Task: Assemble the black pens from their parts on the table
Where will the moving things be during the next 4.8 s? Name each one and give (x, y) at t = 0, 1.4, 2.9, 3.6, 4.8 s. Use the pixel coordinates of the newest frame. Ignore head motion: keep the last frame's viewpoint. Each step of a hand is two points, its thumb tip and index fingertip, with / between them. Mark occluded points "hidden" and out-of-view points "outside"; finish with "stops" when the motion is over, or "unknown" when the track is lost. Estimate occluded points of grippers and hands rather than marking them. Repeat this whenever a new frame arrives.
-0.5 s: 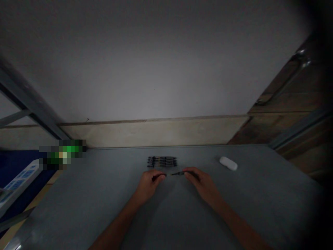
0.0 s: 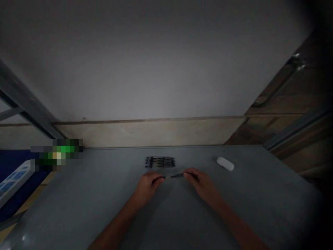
black click pen: (184, 175) (179, 182) (195, 182) stops
left hand: (163, 178)/(166, 182) (172, 183)/(158, 197) (174, 194)/(170, 198) (170, 188)/(172, 193) (172, 189)/(173, 198)
right hand: (182, 171)/(182, 178) (182, 174)/(179, 178) (204, 160)/(204, 174) (203, 163)/(208, 178) (203, 163)/(209, 179)

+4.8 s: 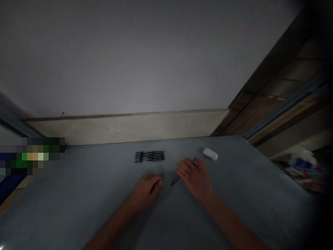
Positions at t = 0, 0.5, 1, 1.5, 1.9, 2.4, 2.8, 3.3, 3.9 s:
black click pen: (183, 173) (184, 173) (184, 171) (183, 172) (183, 173) (183, 172) (181, 173) (177, 175) (174, 173)
left hand: (162, 180)/(163, 189) (162, 179)/(160, 190) (162, 181)/(160, 191) (162, 181)/(160, 191) (162, 181)/(159, 191) (162, 178)/(161, 189) (165, 181)/(161, 192) (170, 191)/(158, 191) (165, 182)/(157, 190)
right hand: (190, 155)/(196, 168) (190, 154)/(196, 168) (191, 155)/(196, 167) (193, 155)/(196, 168) (192, 156)/(196, 167) (192, 156)/(196, 167) (191, 155)/(194, 169) (185, 158)/(191, 171) (188, 158)/(182, 173)

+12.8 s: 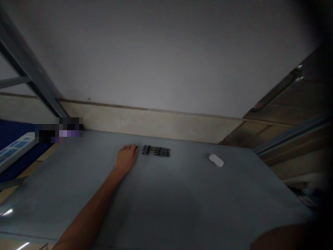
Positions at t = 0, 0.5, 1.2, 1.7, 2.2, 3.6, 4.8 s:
black click pen: (125, 157) (124, 157) (125, 157) (114, 154) stops
black click pen: (156, 155) (156, 155) (156, 155) (156, 155) (156, 155) (155, 156) (152, 163)
left hand: (135, 150)/(136, 149) (134, 150)/(135, 149) (135, 150)/(136, 149) (120, 146)/(123, 140) (120, 145)/(122, 145) (144, 158)/(146, 158) (152, 164)/(152, 163)

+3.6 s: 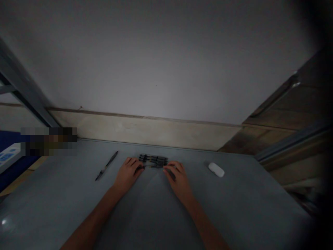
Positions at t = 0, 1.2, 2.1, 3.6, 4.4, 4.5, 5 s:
black click pen: (151, 166) (149, 174) stops
left hand: (141, 167)/(143, 167) (149, 174)/(149, 173) (151, 178)/(150, 179) stops
right hand: (165, 169)/(161, 168) (160, 176)/(155, 174) (160, 180)/(153, 180) (159, 176)/(154, 176) stops

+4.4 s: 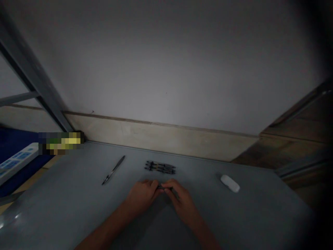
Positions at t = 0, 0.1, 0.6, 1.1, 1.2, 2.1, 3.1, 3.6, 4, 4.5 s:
black click pen: (155, 186) (154, 186) (155, 186) (156, 187) (155, 186) (155, 187) (155, 186) (148, 182) (148, 181) (150, 185)
black pen grip section: hidden hidden hidden hidden hidden hidden hidden (177, 178) (184, 170) (178, 170)
left hand: (158, 189)/(156, 189) (158, 189)/(156, 188) (158, 189)/(157, 188) (158, 190)/(160, 187) (158, 190)/(159, 187) (158, 190)/(159, 188) (157, 188)/(158, 189) (153, 179)/(149, 187) (151, 178)/(148, 188) (153, 183)/(153, 188)
right hand: (165, 188)/(160, 188) (164, 187)/(160, 186) (166, 186)/(161, 185) (164, 185)/(159, 183) (164, 187)/(159, 184) (164, 188)/(160, 186) (165, 185)/(160, 185) (178, 174)/(175, 176) (184, 174)/(181, 172) (175, 178)/(169, 176)

